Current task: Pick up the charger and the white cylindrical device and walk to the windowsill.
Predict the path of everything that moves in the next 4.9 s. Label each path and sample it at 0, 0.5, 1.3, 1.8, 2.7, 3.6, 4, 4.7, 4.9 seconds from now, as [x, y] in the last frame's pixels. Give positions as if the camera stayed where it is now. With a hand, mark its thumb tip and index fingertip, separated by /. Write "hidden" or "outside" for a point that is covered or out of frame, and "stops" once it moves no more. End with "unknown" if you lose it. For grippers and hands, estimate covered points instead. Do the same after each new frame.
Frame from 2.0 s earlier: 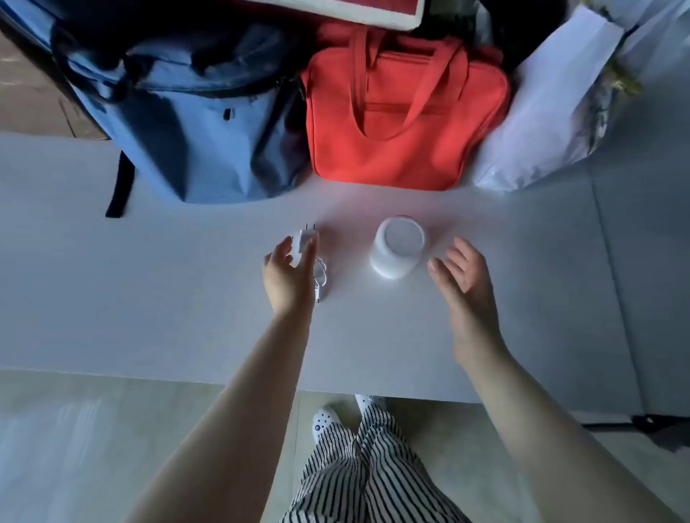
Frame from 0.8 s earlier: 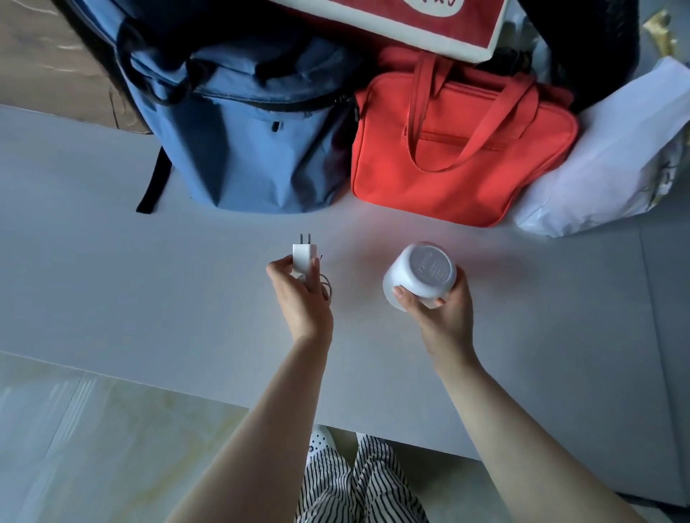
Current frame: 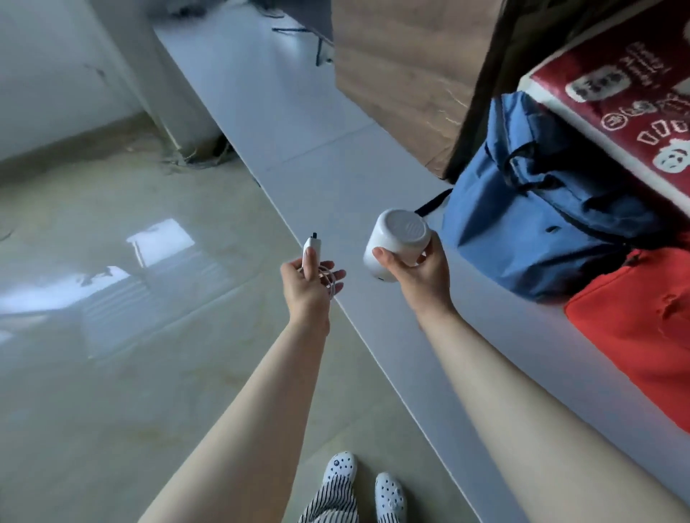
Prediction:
white charger with cable: [312, 253] [136, 314] outside outside outside outside outside outside outside
white cylindrical device: [397, 244] [246, 248] [104, 182] [87, 106] [5, 18] outside outside outside outside
left hand: [308, 248]/[317, 259] [134, 309]/[135, 320] outside outside outside outside outside outside outside
right hand: [376, 249]/[403, 228] [222, 265]/[249, 236] [67, 191]/[113, 167] [54, 109]/[92, 92] outside/[12, 10] outside outside outside outside

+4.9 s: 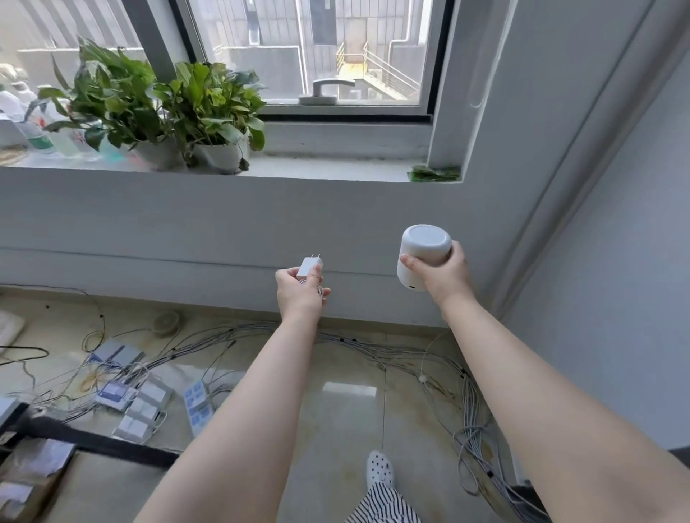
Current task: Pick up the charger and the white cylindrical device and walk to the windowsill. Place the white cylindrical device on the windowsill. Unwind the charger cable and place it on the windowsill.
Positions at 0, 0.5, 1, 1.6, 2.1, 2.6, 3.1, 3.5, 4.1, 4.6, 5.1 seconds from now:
white charger with cable: [309, 267] [303, 189] [291, 151] [293, 141] [297, 142] [297, 143] [302, 143] [302, 143] [311, 140] stops
white cylindrical device: [424, 256] [385, 169] [353, 140] [343, 135] [346, 139] [348, 141] [349, 143] [346, 140] [332, 118] stops
left hand: [315, 263]/[304, 271] [306, 184]/[297, 192] [294, 146]/[285, 154] [295, 138]/[289, 145] [300, 138]/[293, 145] [299, 140]/[293, 146] [305, 139]/[299, 146] [306, 141]/[300, 146] [314, 144]/[318, 141] stops
right hand: [400, 255]/[430, 242] [369, 174]/[392, 166] [343, 146]/[365, 142] [336, 145]/[356, 141] [338, 151]/[357, 145] [338, 152]/[367, 142] [339, 157]/[368, 144] [336, 154]/[364, 143] [316, 149]/[322, 149] [315, 155]/[314, 155] [315, 147]/[316, 150]

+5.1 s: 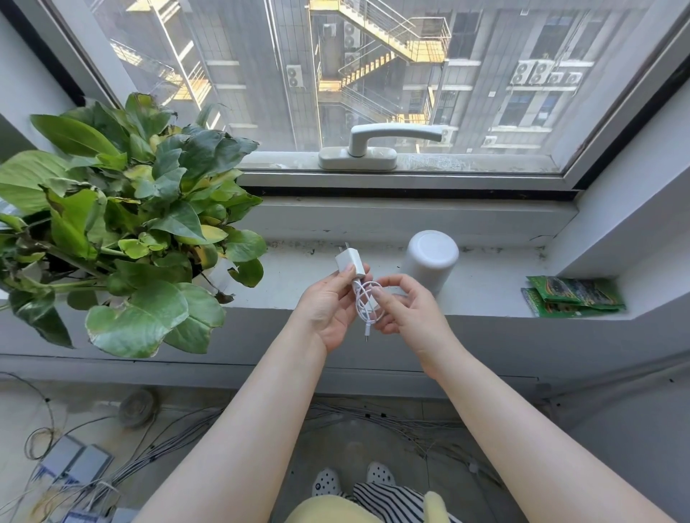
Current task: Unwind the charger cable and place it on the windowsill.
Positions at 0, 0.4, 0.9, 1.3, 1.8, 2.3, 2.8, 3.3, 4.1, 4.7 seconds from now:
white charger with cable: [350, 262] [342, 259] [317, 255] [325, 254] [325, 252] [299, 252] [317, 245] [316, 249] [318, 265] [315, 254]
left hand: [356, 267]/[369, 269] [350, 263]/[358, 265] [326, 254]/[329, 253] [332, 256]/[334, 253] [331, 253]/[338, 252] [306, 252]/[315, 254] [320, 248]/[327, 255] [319, 250]/[330, 253] [322, 259]/[335, 273] [317, 251]/[323, 264]
right hand: [372, 290]/[372, 288] [389, 283]/[384, 290] [382, 277]/[389, 289] [377, 292]/[381, 286] [375, 287]/[393, 295] [418, 268]/[398, 262] [424, 272]/[417, 264] [394, 256]/[403, 293] [395, 246]/[362, 230] [429, 243]/[417, 263]

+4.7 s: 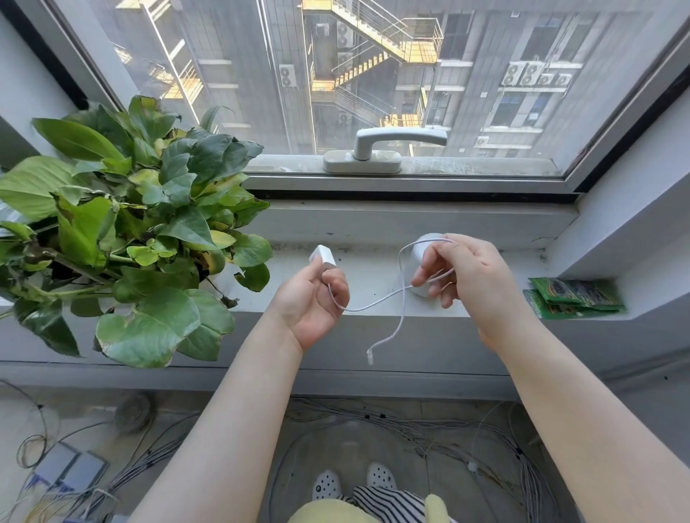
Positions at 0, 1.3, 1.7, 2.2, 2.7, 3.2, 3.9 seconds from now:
white charger with cable: [323, 259] [341, 239] [349, 231] [345, 237] [314, 243] [339, 239] [342, 243]
left hand: [324, 255]/[331, 268] [343, 235]/[352, 252] [354, 230]/[347, 245] [347, 236]/[349, 249] [319, 244]/[317, 249] [339, 241]/[347, 244] [348, 256]/[346, 249]
right hand: [439, 247]/[427, 267] [396, 235]/[387, 255] [389, 258]/[385, 246] [365, 273]/[357, 281] [515, 165]/[496, 171] [380, 265]/[377, 276] [360, 261]/[358, 258]

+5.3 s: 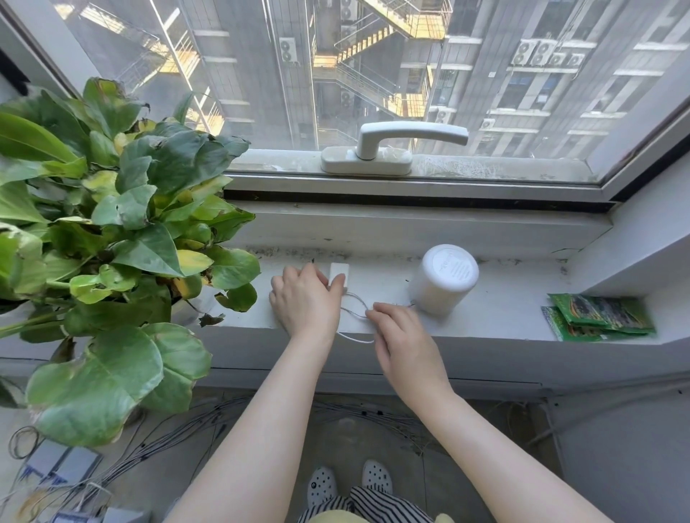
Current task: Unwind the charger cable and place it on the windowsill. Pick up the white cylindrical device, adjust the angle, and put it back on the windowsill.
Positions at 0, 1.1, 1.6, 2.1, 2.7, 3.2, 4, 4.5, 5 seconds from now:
white cylindrical device: [443, 279] [443, 279] [443, 279] [446, 277] [448, 278] [449, 278] [451, 285] [445, 295] [441, 283]
left hand: [337, 273]/[322, 283] [361, 338]/[339, 310] [370, 320]/[349, 295] [449, 299]/[427, 248] [452, 292]/[435, 252] [450, 282]/[435, 257] [436, 258]/[430, 265] [441, 267]/[431, 276] [430, 244]/[427, 276]
right hand: [382, 337]/[372, 316] [360, 336]/[372, 303] [400, 335]/[412, 305] [448, 301]/[475, 253] [455, 294]/[457, 253] [457, 287]/[455, 254] [474, 248]/[445, 271] [466, 252]/[441, 288] [462, 295]/[442, 257]

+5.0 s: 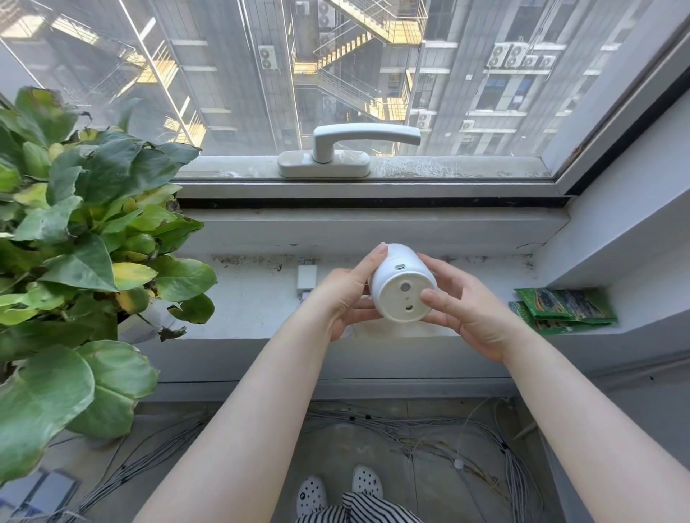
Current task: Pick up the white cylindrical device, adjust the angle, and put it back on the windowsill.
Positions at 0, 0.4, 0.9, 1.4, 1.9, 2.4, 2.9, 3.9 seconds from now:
white cylindrical device: [402, 284] [403, 279] [401, 283] [399, 311] [409, 282] [407, 286] stops
left hand: [390, 245]/[392, 278] [395, 277]/[393, 282] [396, 276]/[389, 286] [419, 282]/[403, 296] [403, 282]/[392, 282] [394, 281]/[395, 282] stops
right hand: [419, 294]/[405, 257] [421, 275]/[402, 276] [415, 272]/[401, 285] [415, 285]/[393, 289] [431, 267]/[409, 277] [433, 278]/[418, 286] [433, 280]/[418, 293] [434, 280]/[423, 289]

